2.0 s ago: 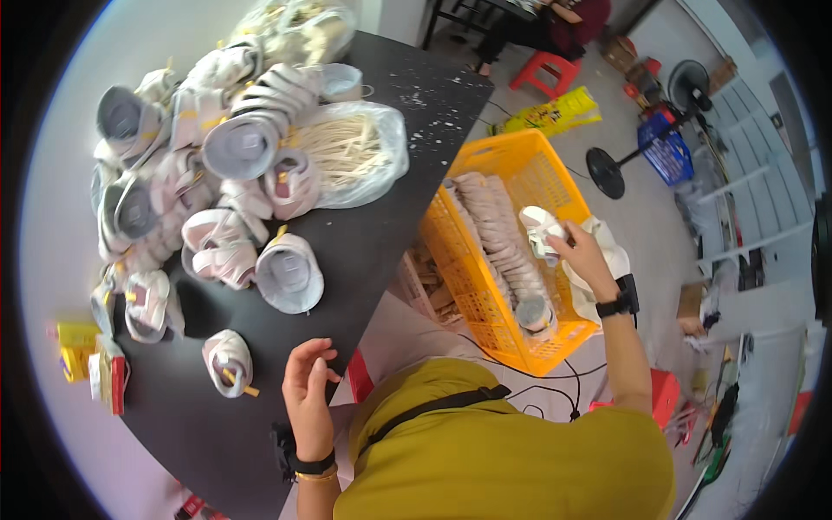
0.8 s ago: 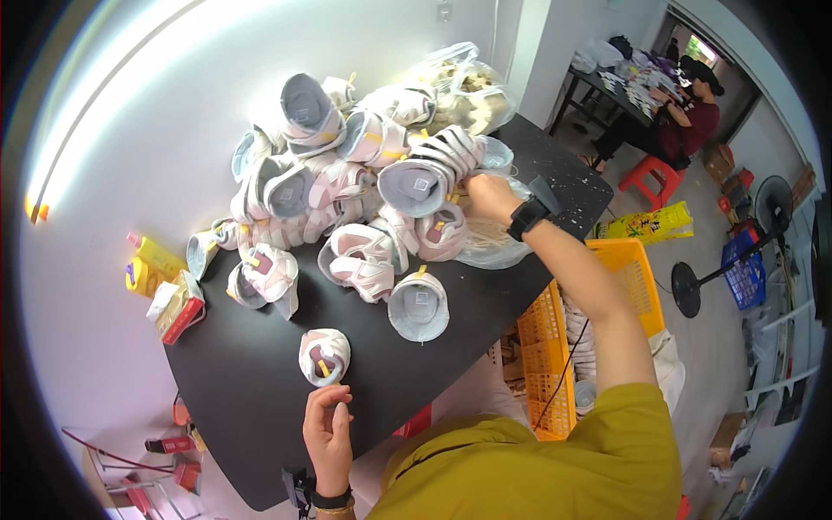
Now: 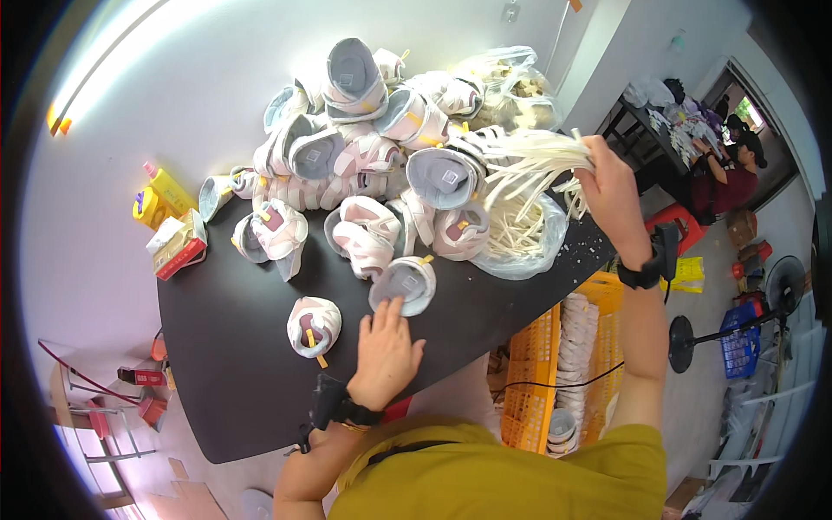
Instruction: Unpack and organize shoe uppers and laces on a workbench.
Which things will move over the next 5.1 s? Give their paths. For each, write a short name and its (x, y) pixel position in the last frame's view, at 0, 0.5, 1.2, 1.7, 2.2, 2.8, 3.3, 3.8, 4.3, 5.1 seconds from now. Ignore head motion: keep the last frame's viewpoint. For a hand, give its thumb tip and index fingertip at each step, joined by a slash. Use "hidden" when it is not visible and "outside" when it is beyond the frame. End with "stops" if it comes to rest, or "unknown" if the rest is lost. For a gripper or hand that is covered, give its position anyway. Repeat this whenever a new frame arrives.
white and pink shoe upper with yellow tabs: (313, 326) (313, 326) (313, 326) (343, 357) (347, 385) (348, 374) (347, 378) stops
white shoe upper with grey lining: (403, 286) (352, 273) (341, 310) stops
bundle of cream laces: (539, 162) (428, 278) (449, 260) stops
single cream lace: hidden hidden hidden hidden hidden (424, 311) (353, 384) stops
left hand: (418, 347)/(401, 320) (366, 326)/(353, 303) (290, 363)/(272, 340) (336, 370)/(309, 331) (357, 408)/(330, 379) (337, 382)/(344, 375) (346, 394)/(348, 385) (343, 391)/(345, 380) stops
right hand: (572, 165)/(577, 149) (452, 268)/(450, 263) (439, 310)/(435, 288) (342, 360)/(332, 312) (361, 371)/(353, 340) (429, 316)/(425, 310) (358, 388)/(361, 384) (359, 391)/(360, 378) (379, 407)/(369, 395) (367, 395)/(376, 396)

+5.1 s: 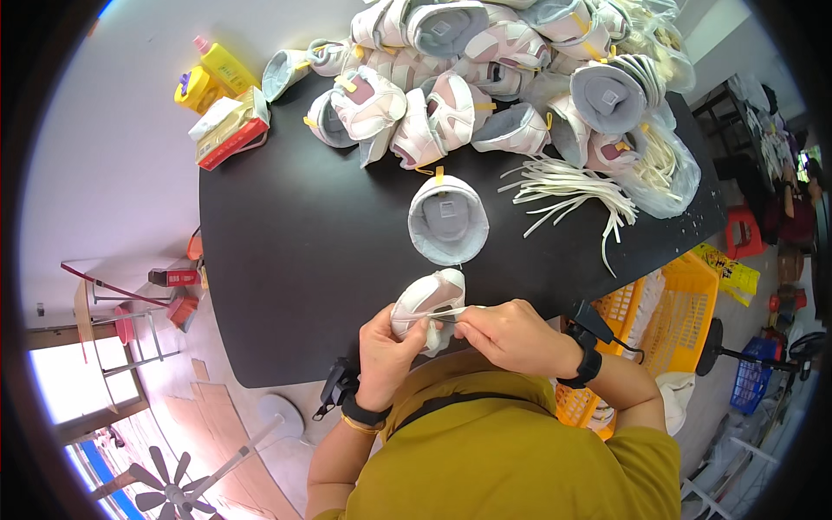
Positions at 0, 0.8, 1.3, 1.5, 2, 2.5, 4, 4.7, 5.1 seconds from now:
white and pink shoe upper with yellow tabs: (428, 307) (436, 305) (437, 297) (428, 295) (425, 294) (414, 307) (435, 334) (440, 331) (433, 320)
single cream lace: (449, 312) (483, 309) (507, 310) (505, 304) (472, 288) (470, 296) (432, 332) (441, 319) (443, 317)
left hand: (426, 320)/(429, 306) (428, 321)/(430, 311) (419, 323)/(421, 305) (415, 321)/(416, 301) (415, 320)/(418, 302) (402, 322)/(406, 303) (423, 358)/(432, 342) (421, 362)/(431, 347) (426, 352)/(434, 334)
right hand: (463, 329)/(470, 331) (459, 339)/(465, 336) (442, 328)/(443, 339) (441, 329)/(448, 324) (433, 328)/(437, 320) (437, 340)/(456, 337) (442, 336)/(445, 333) (453, 323)/(446, 305) (444, 328)/(444, 309)

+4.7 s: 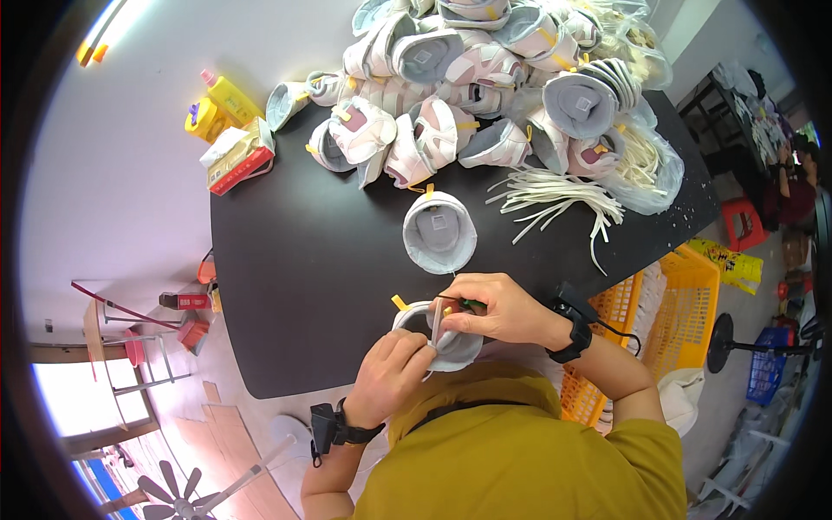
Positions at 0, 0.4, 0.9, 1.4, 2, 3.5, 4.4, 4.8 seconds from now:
white and pink shoe upper with yellow tabs: (437, 334) (430, 325) (423, 317) (423, 327) (387, 301) (432, 346) (413, 318) (407, 317)
single cream lace: (437, 322) (440, 323) (434, 332) (436, 332) (408, 283) (444, 307) (430, 336) (420, 341)
green-handled lacing hook: (465, 304) (464, 309) (453, 309) (441, 310) (464, 307) (464, 342) (474, 322) (449, 333)
left hand: (422, 366)/(430, 349) (426, 356)/(432, 337) (428, 356)/(434, 337) (416, 363)/(431, 347) (373, 316)/(383, 306) (439, 364)/(427, 328) (410, 339)/(405, 314) (413, 342)/(404, 319)
right hand: (447, 325)/(441, 310) (441, 332)/(441, 315) (442, 332)/(441, 320) (443, 324)/(443, 312) (447, 308)/(432, 310) (457, 355)/(455, 346) (444, 335)/(438, 329) (428, 341)/(433, 338)

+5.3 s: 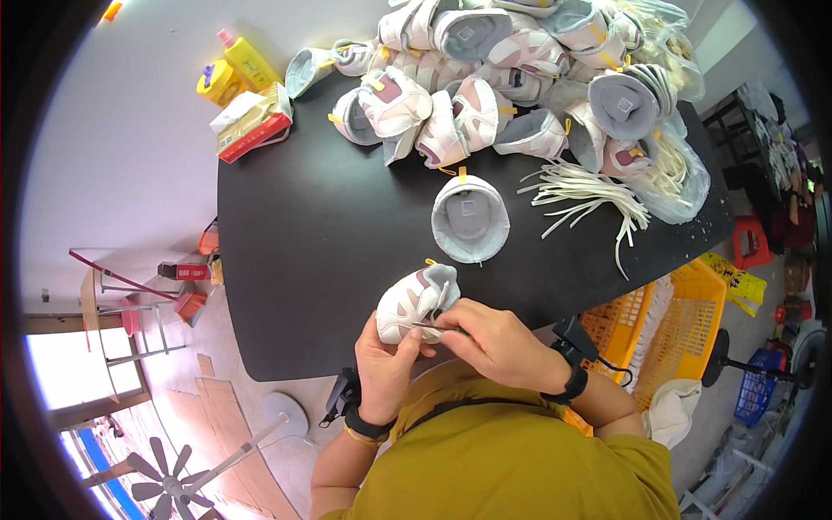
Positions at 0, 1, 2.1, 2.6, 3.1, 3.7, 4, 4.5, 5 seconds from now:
white and pink shoe upper with yellow tabs: (416, 304) (409, 297) (410, 298) (385, 277) (439, 324) (464, 341) (471, 350) (456, 333) (451, 332)
single cream lace: (426, 325) (433, 321) (436, 325) (408, 306) (444, 325) (458, 331) (461, 345) (454, 304) (452, 300)
green-handled lacing hook: (445, 329) (439, 321) hidden (440, 328) (479, 316) (488, 300) (477, 319) (478, 282) (471, 278)
left hand: (416, 329)/(411, 304) (410, 324)/(412, 310) (421, 331)/(423, 317) (378, 316)/(383, 309) (437, 366)/(454, 357) (445, 358)/(450, 349) (441, 348)/(448, 343) (450, 346)/(444, 338) (445, 340)/(445, 328)
right hand: (444, 339)/(444, 329) (452, 335)/(462, 336) (438, 330)/(448, 345) (454, 342)/(453, 350) (468, 332)/(455, 319) (468, 309)/(463, 306) (460, 333)/(456, 333) (458, 283)/(459, 286) (457, 275)/(460, 272)

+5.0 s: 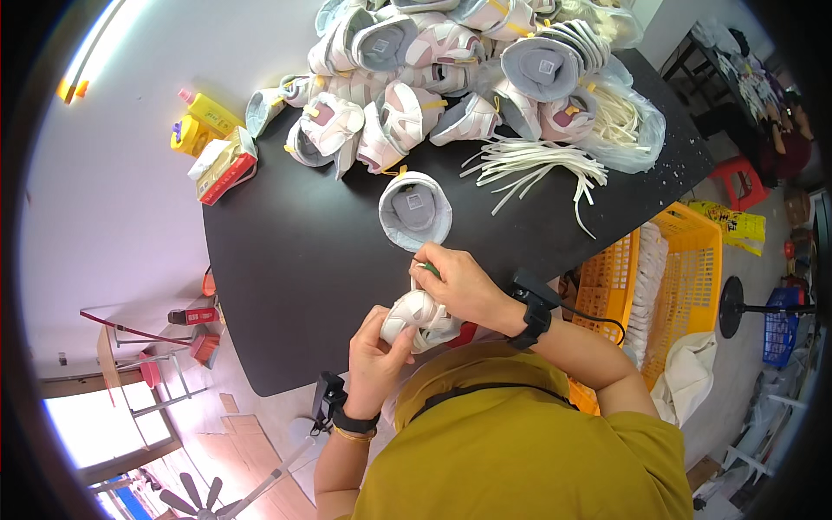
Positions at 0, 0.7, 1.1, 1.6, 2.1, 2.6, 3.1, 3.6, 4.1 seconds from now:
white and pink shoe upper with yellow tabs: (419, 321) (399, 303) (403, 299) (400, 300) (396, 299) (391, 298) (382, 300) (370, 299) (365, 299)
single cream lace: (415, 291) (412, 306) (416, 300) (409, 312) (408, 315) (411, 315) (407, 313) (395, 312) (365, 309)
green-handled lacing hook: (429, 268) (438, 302) (449, 298) (440, 317) (433, 314) (426, 319) (420, 315) (446, 301) (475, 284)
left hand: (414, 329)/(413, 318) (394, 313)/(402, 302) (391, 308)/(398, 298) (396, 317)/(401, 303) (403, 319)/(401, 303) (400, 316)/(395, 301) (394, 321)/(384, 308) (385, 325)/(384, 313) (357, 307)/(357, 291)
right hand: (414, 267)/(418, 264) (418, 309)/(421, 296) (429, 307)/(431, 297) (426, 328)/(426, 317) (428, 322)/(424, 310) (438, 328)/(439, 320) (430, 325)/(432, 324) (407, 323)/(418, 324) (445, 303)/(444, 294)

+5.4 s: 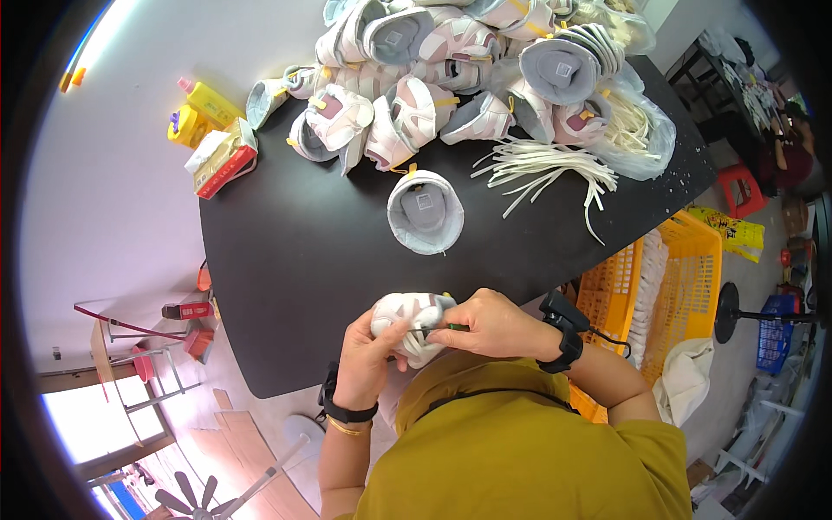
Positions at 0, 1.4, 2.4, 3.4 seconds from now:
white and pink shoe upper with yellow tabs: (411, 326) (389, 283) (390, 292) (382, 297)
single cream lace: (420, 328) (403, 287) (408, 299) hidden
green-handled lacing hook: (450, 326) (444, 280) (455, 330) hidden
left hand: (400, 320)/(407, 308) (396, 312)/(399, 301) (403, 324)/(395, 309) (384, 331)/(384, 317)
right hand: (435, 340)/(444, 337) (423, 288)/(421, 296) (448, 336)/(439, 326) (411, 333)/(421, 347)

